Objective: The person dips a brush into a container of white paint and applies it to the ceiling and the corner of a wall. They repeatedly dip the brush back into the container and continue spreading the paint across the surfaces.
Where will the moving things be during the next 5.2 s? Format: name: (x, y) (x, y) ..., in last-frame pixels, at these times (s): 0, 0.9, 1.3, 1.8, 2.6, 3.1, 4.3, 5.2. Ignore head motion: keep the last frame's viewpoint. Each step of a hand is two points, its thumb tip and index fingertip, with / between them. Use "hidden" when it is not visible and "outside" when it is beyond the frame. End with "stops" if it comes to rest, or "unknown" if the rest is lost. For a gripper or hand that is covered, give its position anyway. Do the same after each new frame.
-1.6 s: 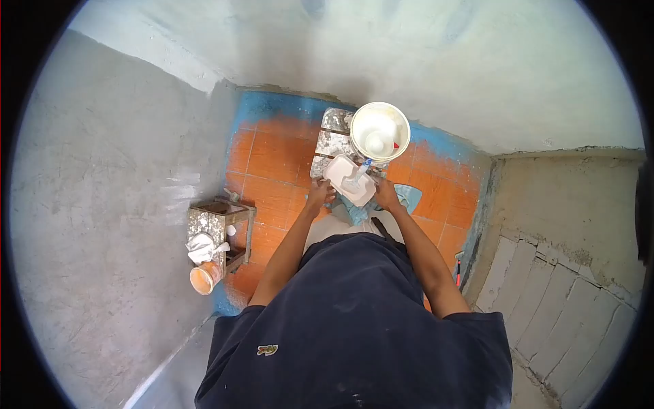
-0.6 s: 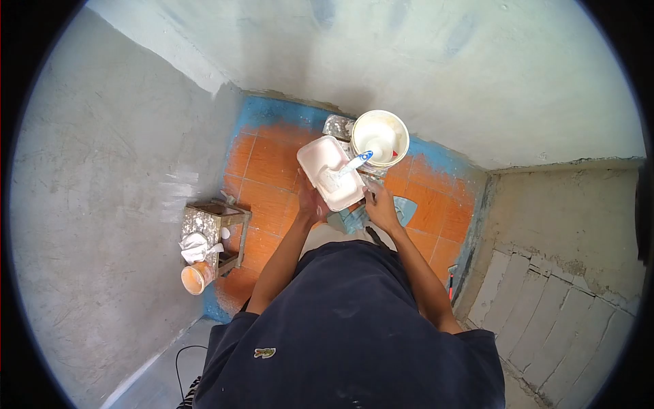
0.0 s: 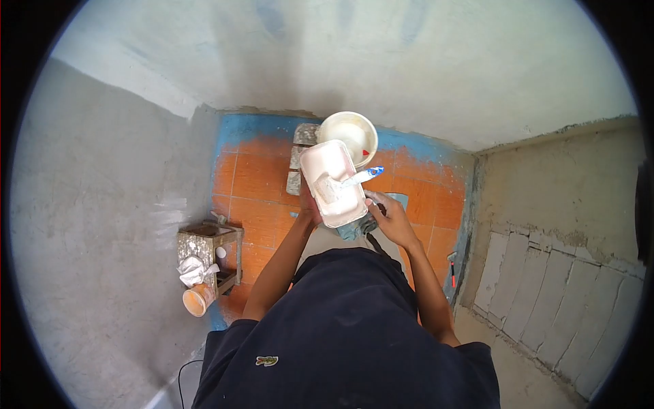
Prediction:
pink rectangular paint container: (334, 183) (443, 180) (477, 182) (499, 183) (470, 156) (493, 150) (535, 161) (532, 170)
paintbrush with blue handle: (349, 182) (501, 187) (531, 191) (538, 185) (503, 153) (526, 140) (572, 171) (566, 171)
left hand: (299, 169)/(329, 161) (420, 162)/(440, 161) (463, 162)/(474, 165) (486, 155)/(504, 166) (444, 129)/(467, 133) (471, 125)/(492, 130) (524, 142)/(537, 146) (522, 149)/(534, 152)
right hand: (369, 201)/(365, 193) (511, 184)/(505, 183) (539, 193)/(533, 192) (542, 188)/(538, 183) (504, 152)/(502, 152) (528, 142)/(526, 139) (578, 172)/(573, 170) (573, 174)/(568, 172)

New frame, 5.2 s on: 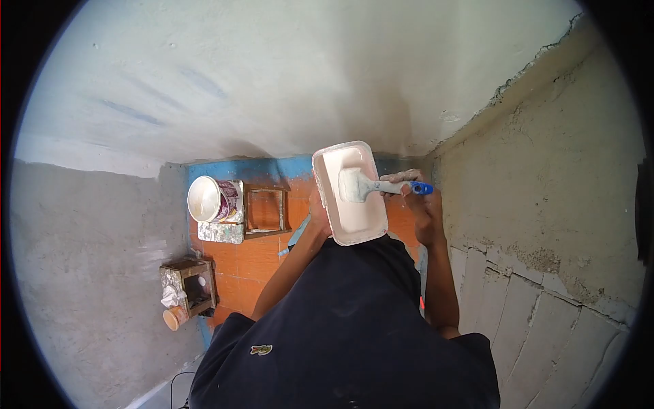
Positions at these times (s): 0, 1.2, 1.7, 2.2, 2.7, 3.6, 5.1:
pink rectangular paint container: (349, 193) (362, 186) (364, 192) (340, 186) (339, 190) (352, 201) hidden
paintbrush with blue handle: (381, 186) (376, 182) (381, 174) (372, 182) (361, 194) (366, 194) (383, 154)
left hand: (313, 172)/(351, 165) (325, 165)/(365, 164) (328, 168)/(359, 165) (302, 169)/(343, 157) (299, 175)/(338, 166) (315, 181)/(347, 178) unknown
right hand: (403, 186)/(394, 185) (394, 177)/(387, 174) (408, 174)/(401, 168) (398, 182)/(391, 181) (378, 182)/(375, 187) (393, 184)/(382, 186) (386, 158)/(377, 163)

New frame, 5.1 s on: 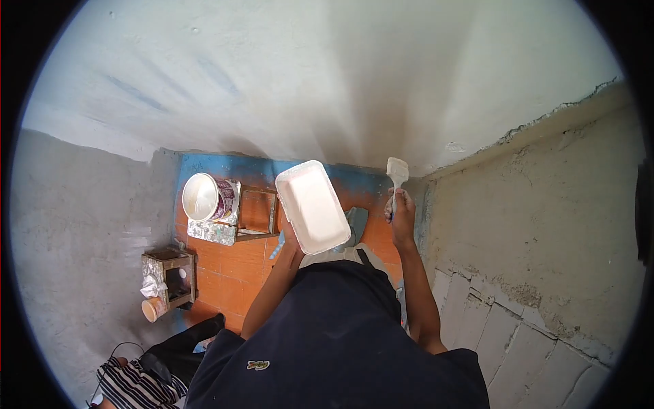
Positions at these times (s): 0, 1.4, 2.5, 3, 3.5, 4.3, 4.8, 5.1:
pink rectangular paint container: hidden (189, 187) (180, 187) (173, 188) (172, 188) (171, 188) (163, 184) (166, 189)
paintbrush with blue handle: (396, 184) (187, 86) (236, 111) (166, 70) (226, 114) (228, 113) (224, 102) (245, 123)
right hand: (399, 189)/(389, 192) (180, 87)/(184, 91) (230, 116)/(230, 122) (161, 76)/(162, 90) (222, 114)/(219, 120) (223, 112)/(221, 119) (219, 109)/(219, 119) (243, 122)/(238, 130)

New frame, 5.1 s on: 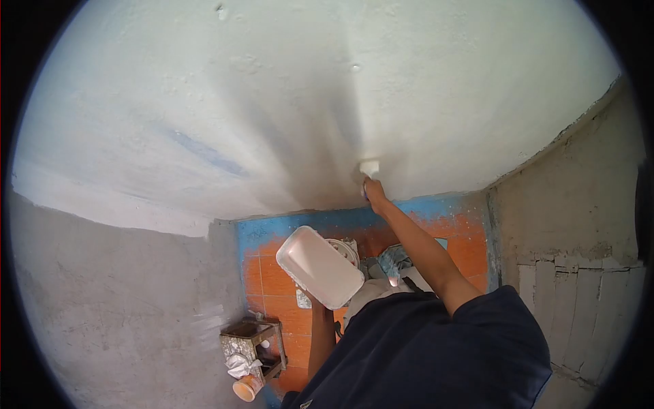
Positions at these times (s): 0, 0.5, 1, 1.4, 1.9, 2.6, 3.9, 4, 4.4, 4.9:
pink rectangular paint container: (320, 267) (324, 263) (323, 263) (323, 264) (323, 265) (324, 265) (327, 265) (326, 265) (332, 264) (352, 259)
paintbrush with blue handle: (369, 176) (356, 153) (348, 123) (361, 186) (333, 120) (330, 109) (370, 128) (368, 111) (375, 175) (384, 125)
right hand: (365, 176)/(363, 185) (356, 160)/(353, 175) (345, 124)/(338, 143) (356, 178)/(353, 188) (333, 131)/(327, 145) (328, 124)/(322, 140) (371, 124)/(365, 136) (368, 112)/(360, 130) (374, 175)/(371, 187) (393, 129)/(379, 150)

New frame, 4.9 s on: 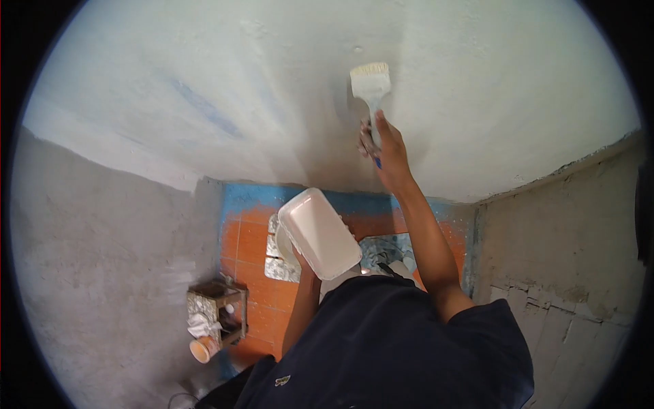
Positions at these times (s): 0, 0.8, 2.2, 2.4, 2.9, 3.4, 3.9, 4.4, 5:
pink rectangular paint container: (319, 233) (452, 222) (500, 241) (495, 241) (492, 240) (491, 243) (490, 246) (489, 248) (485, 245)
paintbrush with blue handle: (373, 106) (505, 221) (517, 248) (532, 246) (527, 250) (527, 247) (526, 253) (526, 255) (516, 257)
left hand: (295, 229)/(324, 208) (443, 204)/(460, 206) (491, 212)/(502, 217) (485, 212)/(496, 218) (484, 216)/(495, 220) unknown
right hand: (381, 111)/(363, 129) (512, 236)/(510, 228) (524, 255)/(523, 245) (538, 257)/(538, 246) (535, 259)/(533, 259) (534, 259)/(532, 249) (532, 263)/(531, 253) (532, 267)/(530, 256) (523, 265)/(521, 254)

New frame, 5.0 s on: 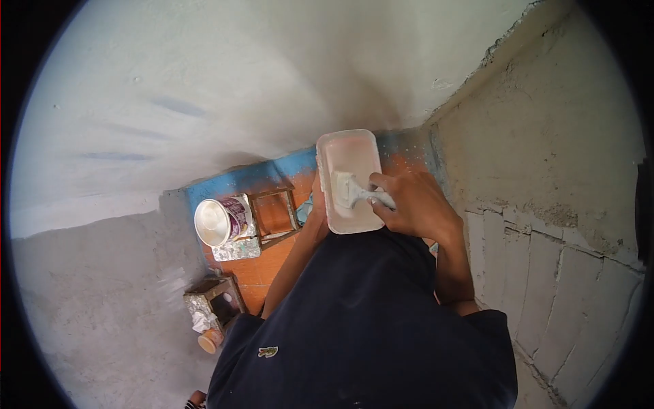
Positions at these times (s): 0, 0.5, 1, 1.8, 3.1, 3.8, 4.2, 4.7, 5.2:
pink rectangular paint container: (350, 181) (362, 182) (355, 178) (351, 184) (344, 189) (339, 192) (343, 193) hidden hidden
paintbrush with blue handle: (362, 194) (365, 191) (357, 190) (362, 197) (367, 192) (362, 189) (362, 189) (347, 205) (367, 197)
left hand: (322, 160)/(352, 156) (328, 152)/(362, 149) (321, 152)/(355, 147) (320, 160)/(353, 156) (312, 169)/(343, 164) (319, 177)/(344, 166) (306, 173)/(337, 162) unknown
right hand: (379, 203)/(377, 187) (384, 198)/(381, 182) (374, 198)/(372, 185) (376, 204)/(377, 190) (388, 205)/(387, 190) (382, 202)/(377, 182) (382, 200)/(377, 185) (367, 215)/(366, 203) (382, 208)/(378, 193)

